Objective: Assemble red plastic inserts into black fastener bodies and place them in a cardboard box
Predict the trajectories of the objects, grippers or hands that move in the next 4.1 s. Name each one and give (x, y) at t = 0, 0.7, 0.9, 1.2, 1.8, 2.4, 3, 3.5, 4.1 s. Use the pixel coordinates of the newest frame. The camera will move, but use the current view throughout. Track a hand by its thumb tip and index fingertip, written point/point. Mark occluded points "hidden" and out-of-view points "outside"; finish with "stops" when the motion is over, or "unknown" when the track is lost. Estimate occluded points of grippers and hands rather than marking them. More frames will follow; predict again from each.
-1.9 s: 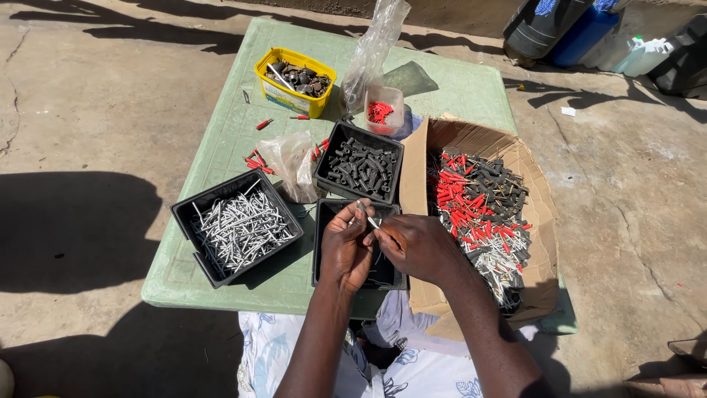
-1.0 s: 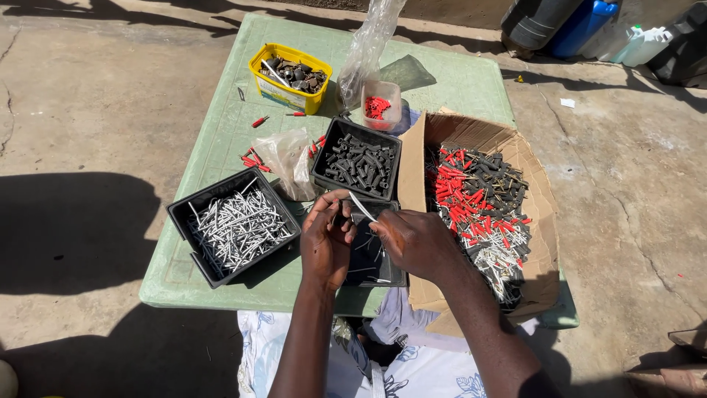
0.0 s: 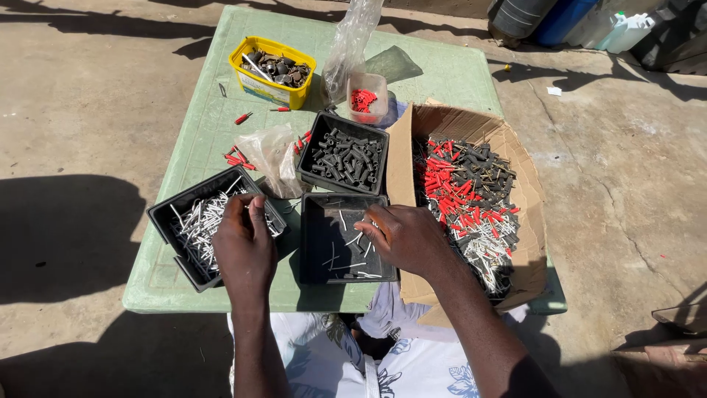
left hand: (254, 198)/(260, 199) (356, 207)/(370, 198) (363, 204)/(372, 202) (355, 205)/(359, 204) (349, 206)/(349, 206) (342, 198)/(353, 205) (345, 202)/(353, 207) (339, 227)/(347, 198) (314, 205)/(359, 186)
right hand: (360, 225)/(370, 223) (363, 228)/(365, 211) (373, 220)/(371, 206) (366, 221)/(375, 208) (377, 226)/(378, 217) (374, 216)/(383, 212) (362, 223)/(362, 208) (461, 181)/(465, 174) (354, 239)/(349, 218)

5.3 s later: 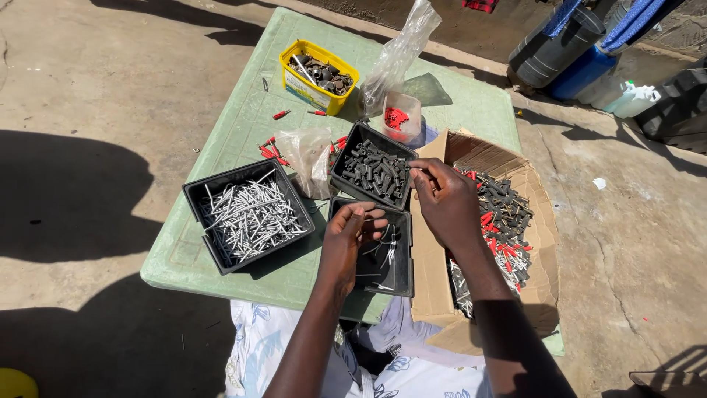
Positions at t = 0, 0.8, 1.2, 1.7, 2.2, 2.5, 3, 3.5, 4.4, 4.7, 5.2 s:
bunch of white wire pieces: hidden hidden hidden hidden hidden hidden (380, 226) (377, 223) (350, 187) hidden hidden
left hand: (362, 208)/(373, 204) (391, 246)/(388, 223) (383, 243)/(385, 220) (378, 236)/(378, 218) (386, 226)/(383, 222) (387, 234)/(385, 221) (379, 215)/(389, 206) (375, 214)/(386, 207) (351, 189)/(364, 210) (256, 183)/(246, 189) (301, 209)/(292, 191)
right hand: (416, 170)/(409, 164) (426, 202)/(421, 204) (427, 204)/(422, 206) (426, 206)/(420, 208) (426, 206)/(421, 209) (426, 207)/(420, 210) (423, 210)/(418, 208) (402, 234)/(396, 212) (407, 220)/(404, 218) (407, 215)/(403, 216) (413, 215)/(409, 215)

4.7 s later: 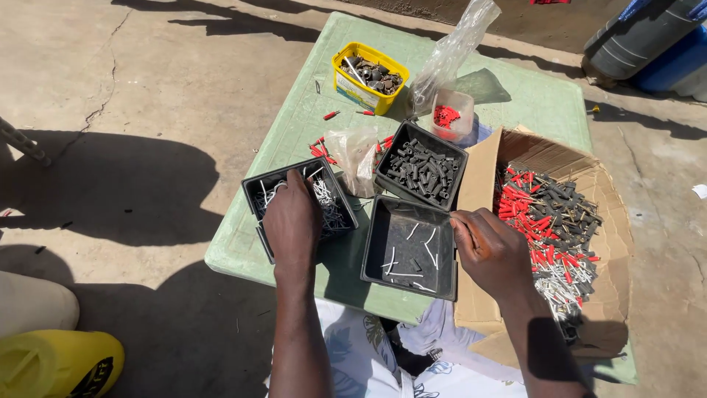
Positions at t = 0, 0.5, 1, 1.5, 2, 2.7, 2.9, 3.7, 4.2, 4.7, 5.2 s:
small bunch of white wire pieces: hidden hidden hidden hidden hidden (416, 223) (420, 213) (436, 221) (428, 218) (420, 215) (428, 219)
left hand: (308, 183)/(299, 188) (348, 209)/(341, 191) (400, 256)/(397, 252) (406, 254)/(410, 246) (411, 260)/(412, 256) (419, 212)/(432, 217) (424, 221)/(414, 226) (440, 208)/(448, 214) (437, 229)/(435, 234) (430, 207)/(442, 219) (436, 257)/(436, 249)

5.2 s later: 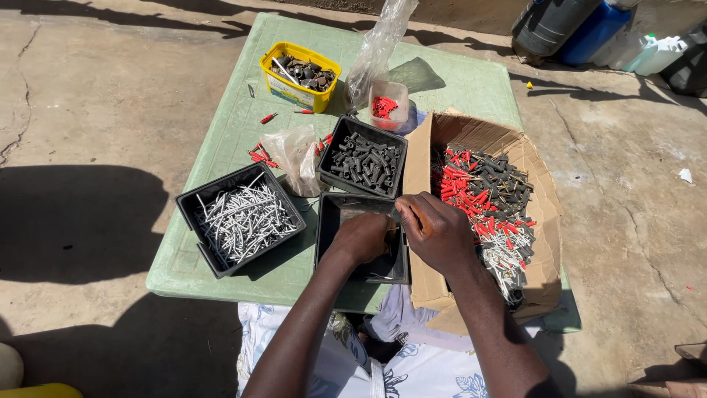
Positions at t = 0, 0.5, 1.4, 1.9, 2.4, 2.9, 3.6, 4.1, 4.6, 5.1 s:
small bunch of white wire pieces: (370, 209) (378, 211) (348, 205) (328, 202) hidden hidden hidden hidden hidden hidden
left hand: (387, 245)/(385, 237) (384, 215)/(374, 226) (388, 238)/(384, 238) (331, 204)/(327, 206) (238, 198)/(241, 202) (259, 208)/(262, 195) (357, 257)/(360, 258) (368, 252)/(371, 236) (385, 249)/(393, 249) (383, 254)/(394, 256)

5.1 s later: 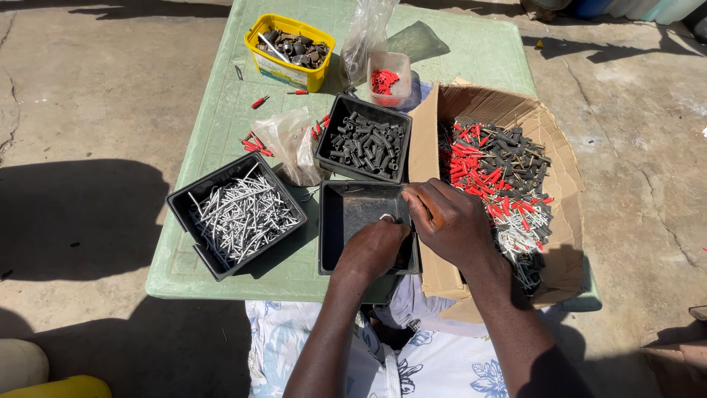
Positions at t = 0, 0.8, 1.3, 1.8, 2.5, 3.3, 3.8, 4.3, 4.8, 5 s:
few bent white wire pieces: (380, 265) (380, 265) (380, 265) (380, 265) (380, 265) (380, 265) (372, 261) (363, 257) (355, 253) (355, 256)
left hand: (390, 243)/(402, 244) (393, 209)/(385, 207) (369, 190)/(385, 188) (365, 185)/(369, 177) (373, 241)/(383, 232) (324, 256)/(317, 254) (334, 283)/(320, 257) stops
right hand: (407, 194)/(402, 193) (392, 211)/(388, 199) (397, 203)/(390, 192) (395, 204)/(395, 194) (398, 201)/(396, 197) (405, 240)/(398, 241) (384, 258)/(376, 260) (366, 262)/(361, 260) (377, 248)/(370, 253) (377, 250)/(371, 253)

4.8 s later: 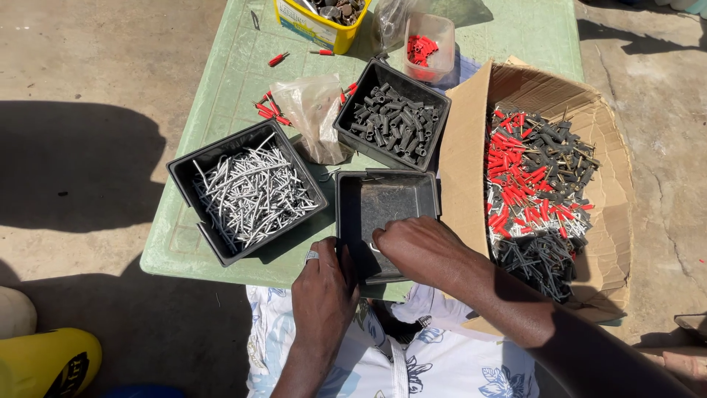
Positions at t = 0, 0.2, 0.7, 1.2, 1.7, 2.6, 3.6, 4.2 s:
shallow black plastic tray: (387, 226) (387, 223) (389, 223) (387, 224) (388, 224) (387, 223) (387, 223) (396, 239)
few bent white wire pieces: (374, 245) (374, 248) (390, 260) (386, 262) (386, 263) (382, 261) (380, 255) (393, 164)
left hand: (352, 276)/(337, 250) (354, 276)/(339, 246) (351, 258)/(339, 251) (350, 257)/(339, 249) (349, 260)/(335, 240) (349, 257)/(334, 240) (346, 252)/(332, 241) (406, 167)/(402, 159)
right hand: (401, 244)/(392, 248) (400, 245)/(392, 248) (409, 251)/(405, 250) (401, 255)/(397, 252) (397, 255)/(398, 247) (390, 263)/(392, 253) (389, 256)/(389, 246) (403, 175)/(402, 172)

